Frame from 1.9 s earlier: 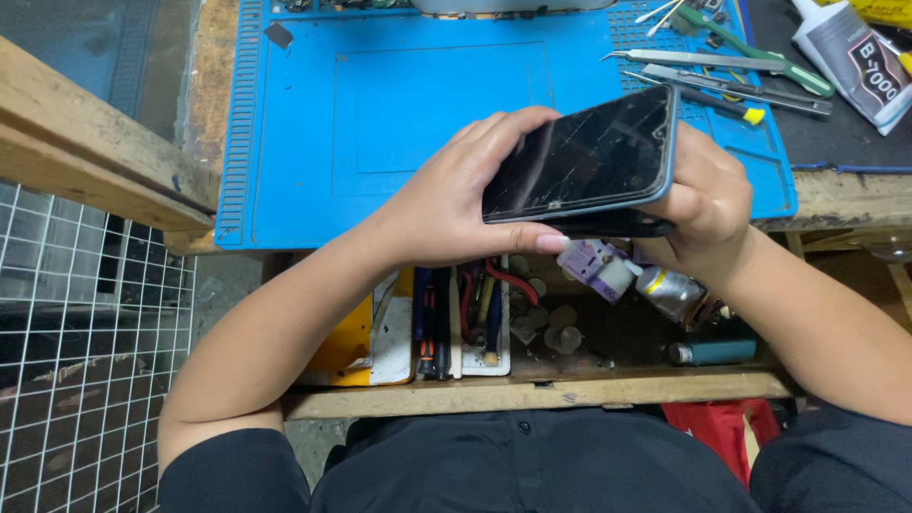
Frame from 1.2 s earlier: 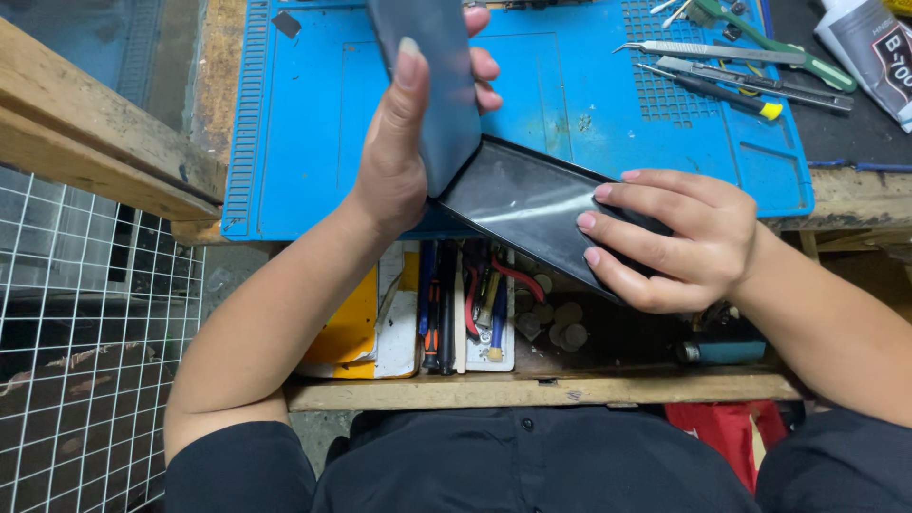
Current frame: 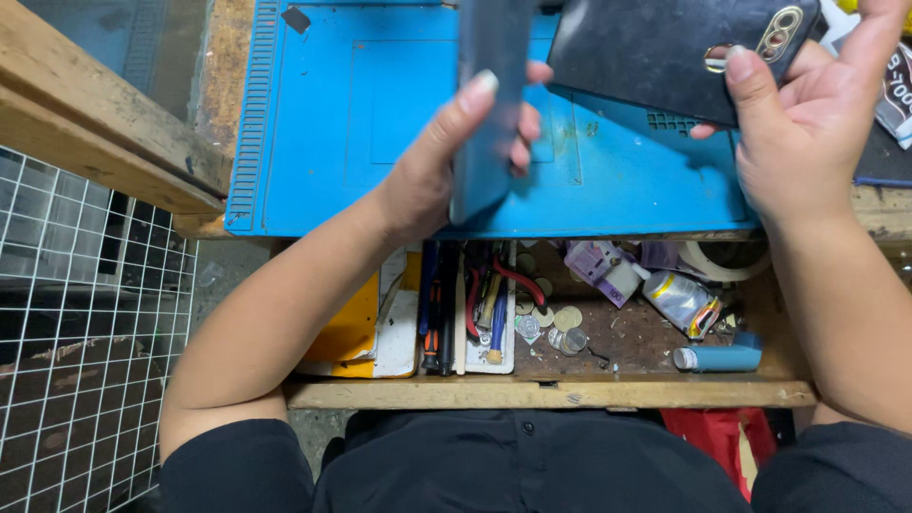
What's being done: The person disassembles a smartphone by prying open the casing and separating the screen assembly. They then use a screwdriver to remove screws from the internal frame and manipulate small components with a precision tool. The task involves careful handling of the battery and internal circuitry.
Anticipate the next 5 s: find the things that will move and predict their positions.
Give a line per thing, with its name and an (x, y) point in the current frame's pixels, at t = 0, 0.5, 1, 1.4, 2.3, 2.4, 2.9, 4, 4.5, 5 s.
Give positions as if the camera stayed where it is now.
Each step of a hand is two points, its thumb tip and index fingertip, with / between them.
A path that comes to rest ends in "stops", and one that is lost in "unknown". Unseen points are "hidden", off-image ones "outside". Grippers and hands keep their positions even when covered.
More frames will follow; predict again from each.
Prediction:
blue-grey smartphone with cracked screen: (489, 93) (604, 186) (505, 108) (501, 96) (553, 106) (552, 117) (576, 124) (493, 117) stops
black phone case: (677, 50) (421, 32) (352, 93) stops
left hand: (479, 89)/(546, 75) (503, 257)/(671, 270) (449, 116)/(606, 110) (468, 87)/(525, 79) (553, 168)/(580, 150) (547, 184)/(578, 140) (496, 158)/(544, 44) (514, 88)/(499, 76) (514, 87)/(499, 98) (515, 88)/(495, 103)
right hand: (741, 64)/outside (491, 141)/(452, 67) (469, 146)/(442, 88) (565, 131)/(554, 64) (551, 172)/(569, 30) (569, 159)/(578, 63) (609, 140)/(579, 135) unknown

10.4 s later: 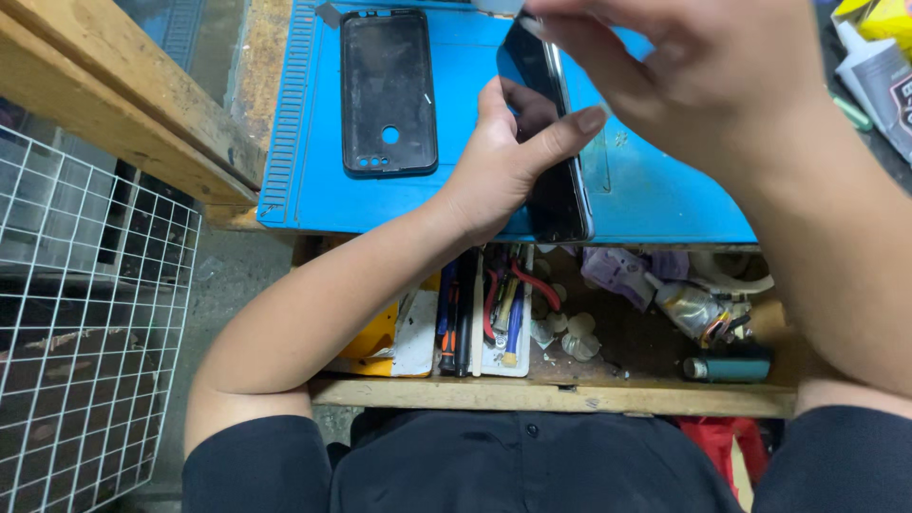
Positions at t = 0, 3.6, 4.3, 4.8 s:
blue-grey smartphone with cracked screen: (547, 128) (396, 73) (455, 97) (458, 109)
left hand: (591, 118)/(540, 103) (392, 1)/outside (472, 27)/(501, 39) (492, 40)/(513, 46)

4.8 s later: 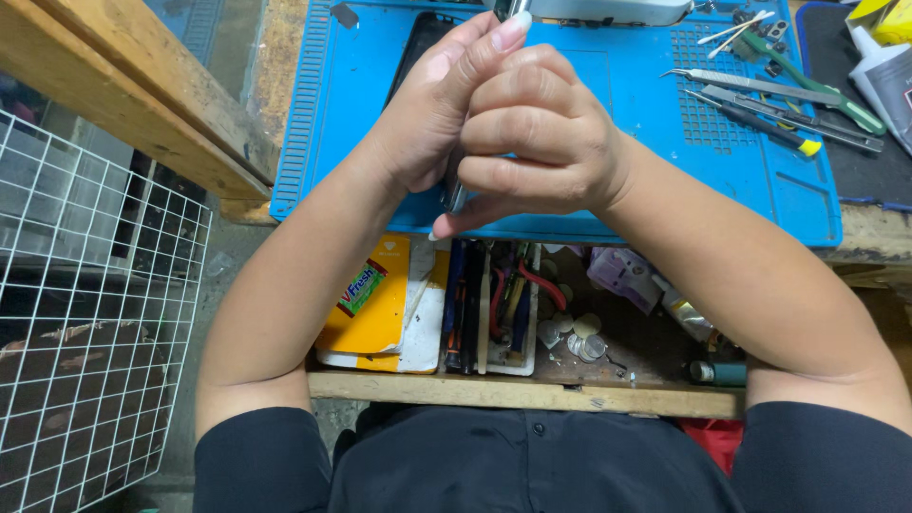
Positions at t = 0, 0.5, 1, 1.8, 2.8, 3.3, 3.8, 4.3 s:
blue-grey smartphone with cracked screen: (473, 103) (475, 105) (480, 102) (473, 114) (498, 115) (500, 101) (482, 75) (478, 51)
left hand: (508, 32)/(530, 40) (496, 17)/(526, 43) (472, 6)/(515, 69) (480, 9)/(546, 41) (506, 43)/(543, 52) (503, 31)/(539, 54) outside/(516, 35) (471, 35)/(489, 10)
right hand: (440, 219)/(475, 176) (432, 231)/(461, 180) (493, 164)/(524, 45) (469, 217)/(470, 128) (418, 241)/(459, 148) (422, 214)/(444, 196) (378, 217)/(411, 205) (376, 202)/(419, 173)

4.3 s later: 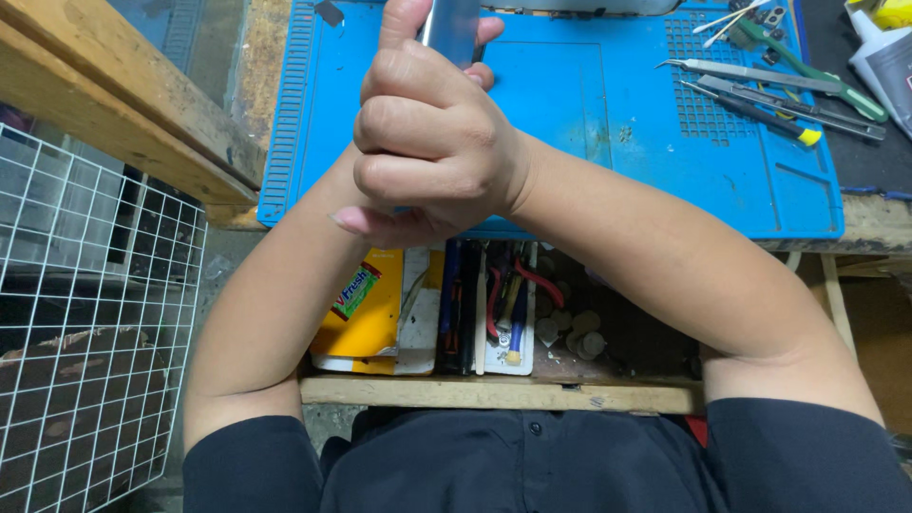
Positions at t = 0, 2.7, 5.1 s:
blue-grey smartphone with cracked screen: (447, 50) (563, 100) (490, 81)
left hand: (443, 33)/(462, 7) (495, 163)/(563, 68) (432, 68)/(527, 28)

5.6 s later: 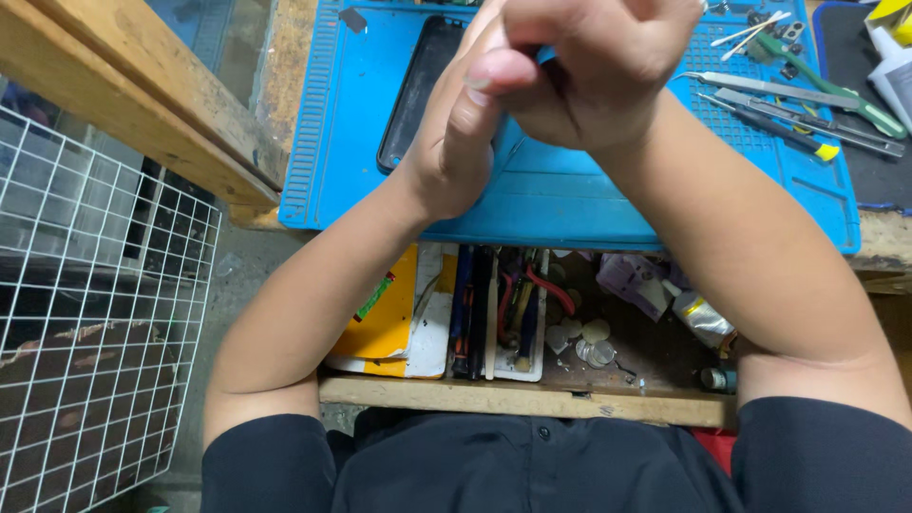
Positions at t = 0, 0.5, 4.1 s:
left hand: (483, 83)/(554, 12) (476, 95)/(549, 40) (433, 67)/(519, 35)
right hand: (479, 65)/(526, 34) (464, 75)/(531, 61) (520, 128)/(561, 23)

